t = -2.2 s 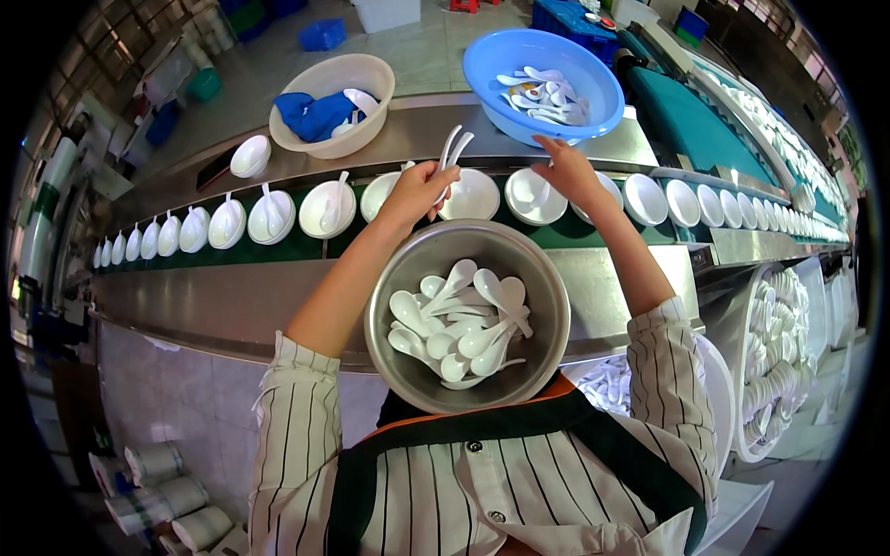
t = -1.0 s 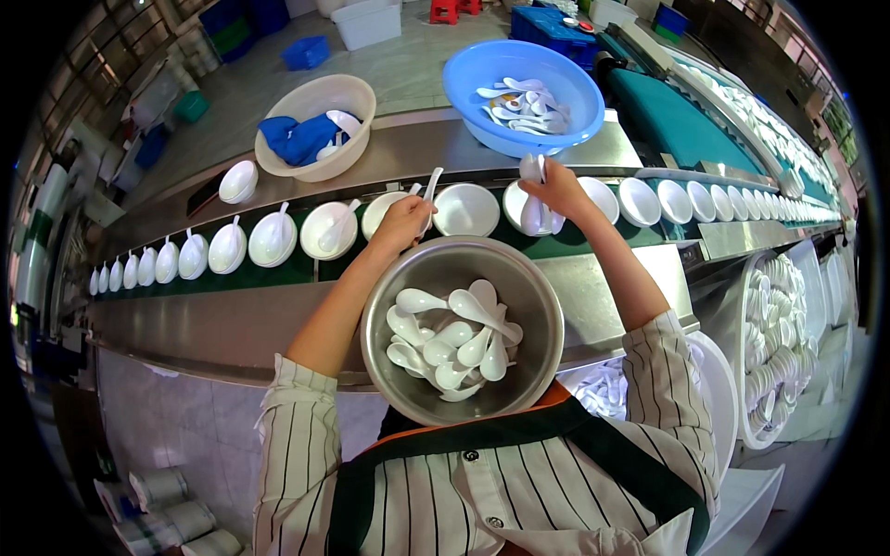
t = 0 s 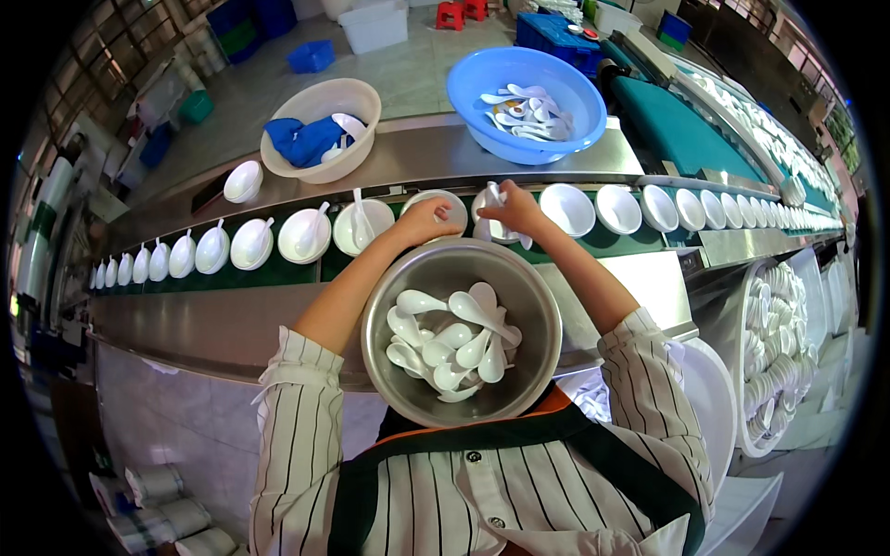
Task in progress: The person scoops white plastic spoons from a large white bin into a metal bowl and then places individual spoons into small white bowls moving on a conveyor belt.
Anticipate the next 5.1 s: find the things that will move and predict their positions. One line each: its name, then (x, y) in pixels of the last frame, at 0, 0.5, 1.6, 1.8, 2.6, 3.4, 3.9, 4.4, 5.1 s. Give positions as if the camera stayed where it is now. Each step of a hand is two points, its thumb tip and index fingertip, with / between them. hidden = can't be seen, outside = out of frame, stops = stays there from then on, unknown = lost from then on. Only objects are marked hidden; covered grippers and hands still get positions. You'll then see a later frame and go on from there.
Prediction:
handful of white spoons: (495, 214) (438, 206) hidden hidden hidden hidden hidden hidden hidden
white plastic spoon: hidden (422, 202) (340, 247) (371, 185) hidden hidden hidden hidden hidden
white plastic spoon: hidden hidden hidden (448, 309) (444, 209) hidden hidden hidden hidden
white plastic spoon: hidden hidden hidden hidden (452, 322) (409, 190) (367, 201) hidden hidden
white plastic spoon: hidden hidden hidden hidden hidden (480, 287) (456, 140) (398, 209) hidden
small bunch of white spoons: hidden hidden hidden hidden hidden hidden hidden (462, 351) (402, 208)
left hand: (460, 233)/(452, 207) (430, 218)/(422, 215) (349, 224)/(347, 217) (379, 187)/(378, 190) (458, 348)/(446, 312) (431, 203)/(430, 199) (395, 225)/(399, 209) (431, 371)/(439, 352) (391, 214)/(384, 210)
right hand: (477, 214)/(499, 194) (435, 208)/(449, 196) (422, 218)/(426, 197) (468, 322)/(470, 302) (457, 227)/(437, 213) (516, 283)/(506, 276) (463, 142)/(465, 144) (407, 194)/(412, 183) (489, 332)/(477, 327)

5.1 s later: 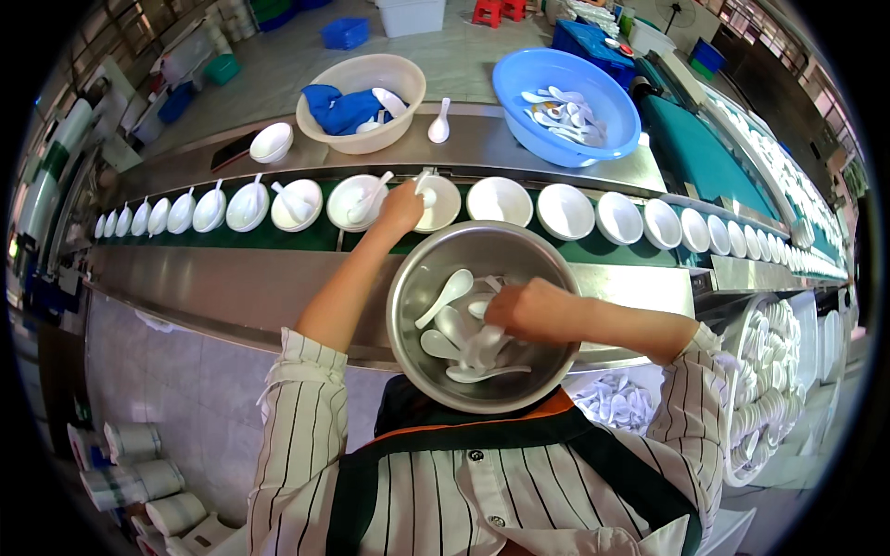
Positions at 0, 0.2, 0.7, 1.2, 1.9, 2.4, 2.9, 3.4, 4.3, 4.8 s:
small bunch of white spoons: (423, 190) (398, 198) (383, 177) hidden hidden hidden hidden hidden hidden hidden
handful of white spoons: (487, 327) (528, 219) (503, 180) (510, 186) (574, 208) hidden hidden hidden hidden hidden
white plastic spoon: hidden hidden (456, 288) (462, 285) (463, 178) (446, 191) hidden hidden hidden hidden
white plastic spoon: hidden (515, 309) (515, 309) (515, 309) (515, 309) (518, 315) (538, 200) hidden hidden hidden
handful of white spoons: hidden hidden hidden hidden (462, 349) (462, 349) (483, 351) (507, 337) (472, 188) (466, 187)
white plastic spoon: (449, 293) (449, 293) (449, 293) (449, 293) (449, 293) (449, 293) (449, 293) (452, 295) (499, 177) (534, 171)
left hand: (411, 195)/(405, 191) (392, 196)/(386, 197) (394, 176)/(388, 189) (457, 268)/(452, 256) (469, 207)/(466, 209) (459, 203)/(449, 184) (464, 367)/(468, 345) (506, 365)/(498, 349) (501, 185)/(494, 187) (489, 166)/(484, 177)
right hand: (504, 323)/(493, 317) (537, 206)/(532, 205) (508, 182)/(503, 176) (507, 214)/(497, 203) (597, 195)/(588, 193) (508, 305)/(510, 298) (538, 197)/(541, 192) (476, 307)/(465, 299) (496, 162)/(487, 167) (534, 161)/(539, 158)

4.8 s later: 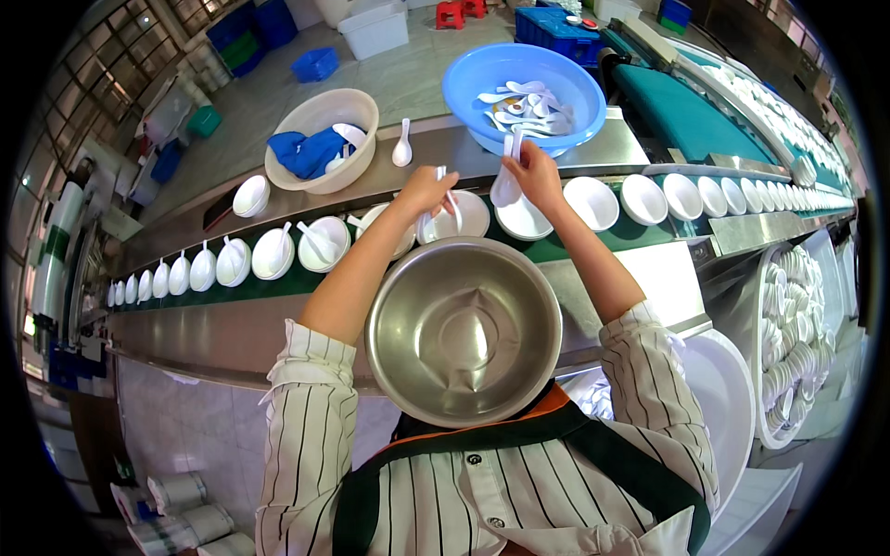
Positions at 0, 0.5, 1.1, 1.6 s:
handful of white spoons: (442, 202) (331, 231) hidden hidden
white plastic spoon: (506, 174) (542, 190) (525, 182) (578, 201)
left hand: (461, 177)/(459, 189) (343, 224)/(336, 226) (466, 170)/(459, 166) (414, 298)/(423, 292)
right hand: (507, 163)/(512, 158) (536, 189)/(544, 180) (526, 194)/(529, 189) (576, 205)/(582, 193)

